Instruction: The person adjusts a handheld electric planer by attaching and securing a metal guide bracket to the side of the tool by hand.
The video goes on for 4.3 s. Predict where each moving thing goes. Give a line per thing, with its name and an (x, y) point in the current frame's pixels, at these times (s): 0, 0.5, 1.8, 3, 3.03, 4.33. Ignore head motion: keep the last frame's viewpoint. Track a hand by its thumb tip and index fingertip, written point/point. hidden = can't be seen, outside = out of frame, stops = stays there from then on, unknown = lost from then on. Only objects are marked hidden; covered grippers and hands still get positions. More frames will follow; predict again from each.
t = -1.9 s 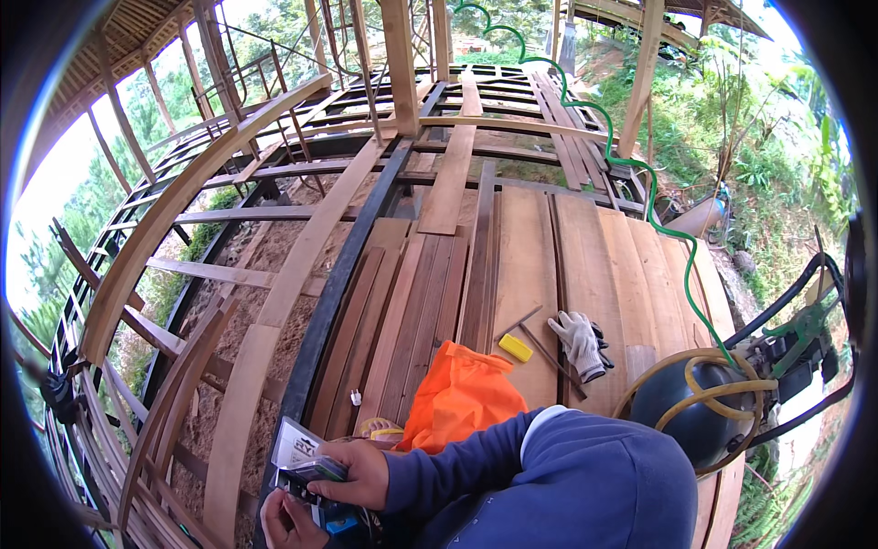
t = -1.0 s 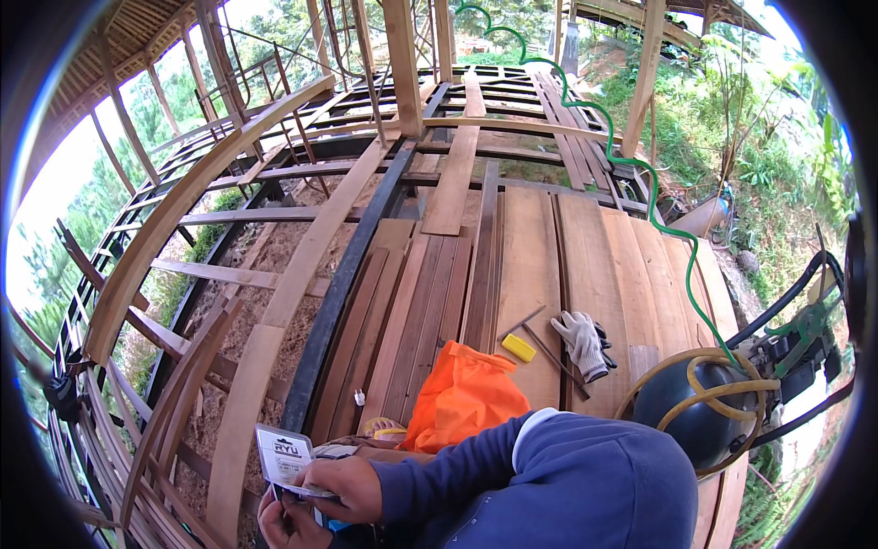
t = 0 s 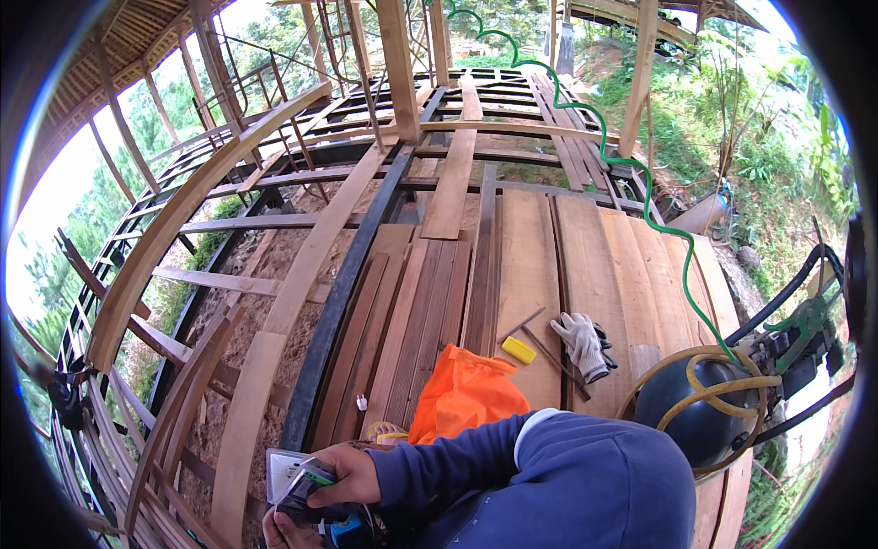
plastic blade package with printed card: (299, 486) (300, 493) (302, 489) (318, 445) (320, 438) (537, 345)
slotted metal planer blade: hidden hidden hidden (306, 467) (308, 460) (282, 543)
left hand: (280, 514)/(270, 506) (291, 515)/(271, 506) (293, 515)/(273, 502) (313, 482)/(280, 458) (311, 479)/(278, 454) outside/(255, 535)
right hand: (313, 506)/(299, 495) (309, 508)/(298, 497) (313, 505)/(303, 492) (332, 473)/(319, 459) (333, 468)/(322, 454) (560, 328)/(557, 331)

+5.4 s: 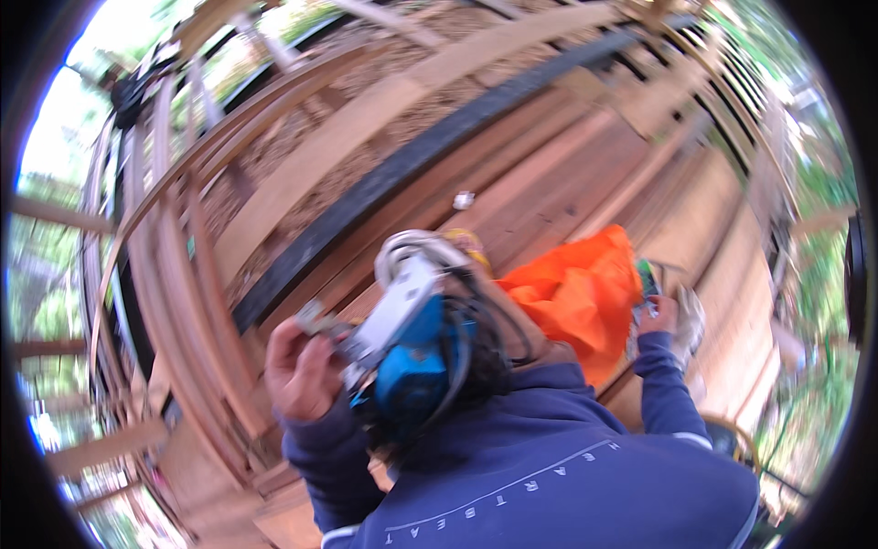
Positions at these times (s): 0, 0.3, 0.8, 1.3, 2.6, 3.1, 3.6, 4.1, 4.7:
slotted metal planer blade: (324, 324) (335, 335) (354, 337) (361, 315) (364, 280) (371, 283) (354, 328) (342, 331) (347, 320)
left hand: (310, 343)/(296, 315) (312, 339)/(304, 322) (323, 334)/(334, 322) (332, 330)/(339, 309) (353, 318)/(357, 308) (340, 312)/(355, 300) (327, 317)/(345, 313) (352, 323)/(334, 300) (350, 322)/(336, 302)
right hand: (645, 306)/(650, 297) (561, 231)/(552, 218) (362, 339)/(364, 325) (362, 308)/(359, 300) (365, 261)/(347, 250) (367, 271)/(351, 251) (356, 332)/(325, 288) (339, 331)/(336, 316) (344, 320)/(341, 308)

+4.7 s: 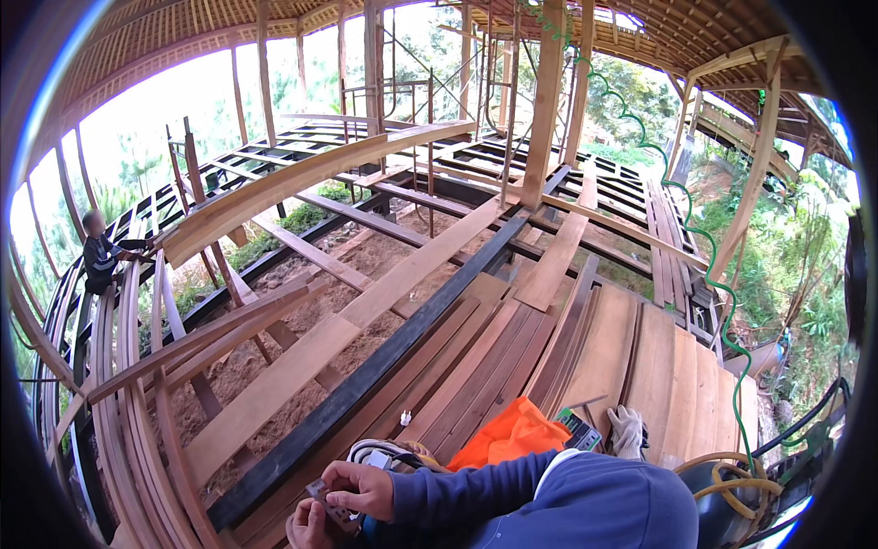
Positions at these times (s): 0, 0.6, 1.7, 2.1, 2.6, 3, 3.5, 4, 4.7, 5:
slotted metal planer blade: (329, 504) (328, 497) (322, 487) (312, 481) (311, 472) (311, 478) (321, 483) (360, 423) (360, 433) (386, 436)
left hand: (330, 510)/(317, 494) (326, 507)/(323, 498) (318, 500)/(324, 494) (324, 488)/(331, 484) (325, 486)/(330, 482) (326, 490)/(330, 485) (302, 506)/(309, 500) outside outside outside/(305, 544)
right hand: (329, 498)/(324, 491) (329, 492)/(322, 484) (323, 482)/(320, 473) (314, 477)/(313, 468) (316, 470)/(316, 459) (318, 474)/(314, 465) (333, 483)/(326, 474) (361, 421)/(361, 416) (361, 423)/(360, 422) (389, 429)/(387, 429)

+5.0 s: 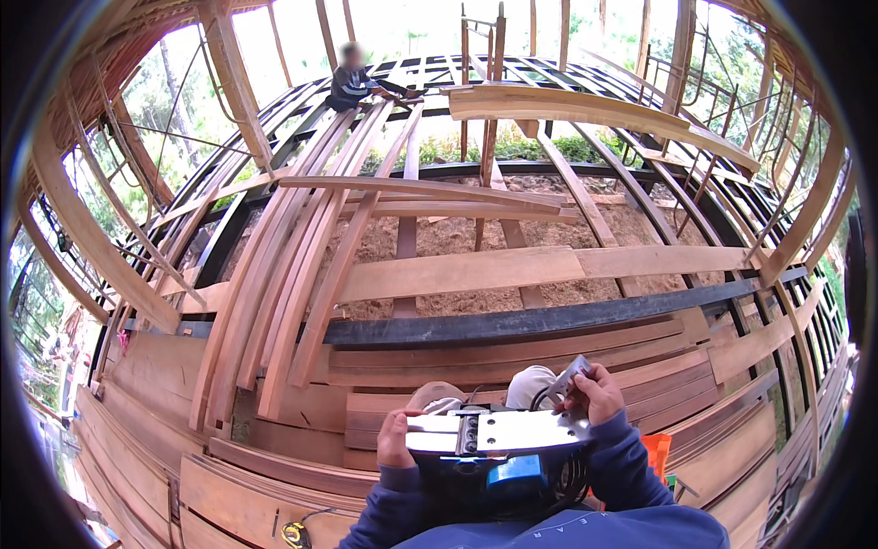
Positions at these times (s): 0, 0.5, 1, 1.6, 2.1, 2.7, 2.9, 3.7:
slotted metal planer blade: (569, 380) (591, 422) (535, 456) (525, 416) (541, 428) (552, 425) (549, 425) (542, 390)
blue electric planer with cord: (497, 447) (508, 432) (480, 437) (482, 441) (489, 445) (501, 438) stops
left hand: (399, 415)/(418, 413) (413, 377)/(427, 359) (408, 359)/(423, 351) (411, 365)/(428, 353) (431, 383)/(433, 373) (463, 395)/(442, 368) (483, 411)/(448, 378) (469, 417)/(446, 381)
right hand: (577, 376)/(576, 375) (593, 421)/(596, 414) (542, 458)/(542, 448) (533, 416)/(529, 406) (555, 420)/(556, 413) (564, 428)/(565, 422) (566, 420)/(565, 416) (563, 387)/(561, 374)

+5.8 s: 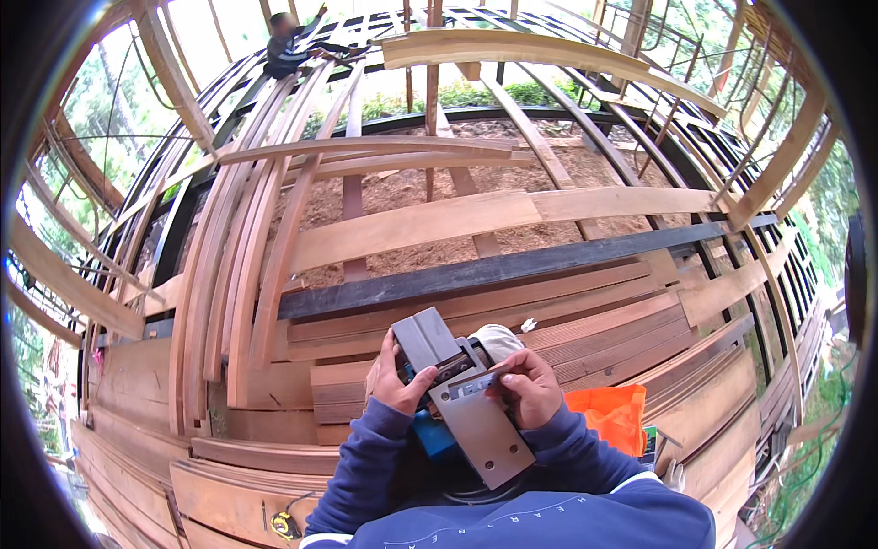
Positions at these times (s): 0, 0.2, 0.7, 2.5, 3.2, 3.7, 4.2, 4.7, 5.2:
slotted metal planer blade: (473, 384) (482, 382) (472, 370) (488, 360) (487, 361) (491, 364) (489, 374) (511, 347) (504, 334)
blue electric planer with cord: (460, 401) (466, 400) (455, 402) (461, 368) (459, 370) (474, 391) (470, 399) stops
left hand: (431, 372)/(390, 332) (442, 371)/(394, 324) (419, 377)/(400, 345) (416, 383)/(421, 365) (416, 389)/(420, 369) (419, 398)/(428, 382) (420, 406)/(423, 387) (426, 378)/(408, 350) (422, 387)/(410, 363)
right hand: (505, 376)/(503, 366) (510, 376)/(508, 366) (501, 371)/(500, 363) (513, 358)/(508, 343) (512, 357)/(507, 344) (516, 367)/(509, 349) (516, 375)/(510, 356) (540, 347)/(532, 333) (533, 336)/(522, 323)

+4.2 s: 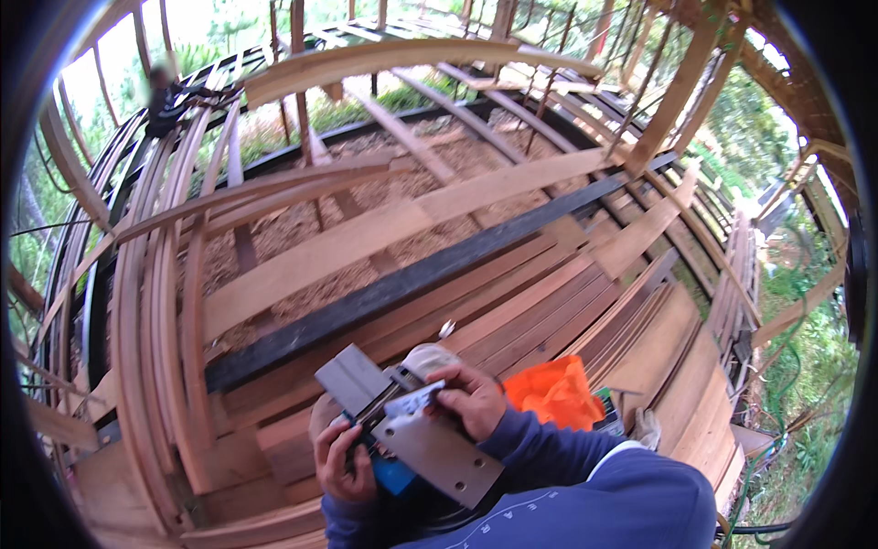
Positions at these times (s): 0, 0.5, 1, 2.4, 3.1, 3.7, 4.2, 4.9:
slotted metal planer blade: (414, 399) (427, 368) (417, 358) (410, 377) (389, 387) (376, 393) stops
left hand: (360, 449)/(356, 430) (355, 420)/(331, 396) (354, 430)/(335, 410) (353, 440)/(360, 423) (357, 426)/(361, 421) (359, 430)/(360, 422) (357, 429)/(360, 420) (353, 425)/(358, 421)
right hand: (442, 393)/(429, 376) (455, 361)/(443, 349) (445, 352)/(430, 342) (434, 365)/(421, 357) (415, 367)/(402, 363) (398, 371)/(387, 370) (394, 373)/(389, 372) (391, 375)/(388, 373)

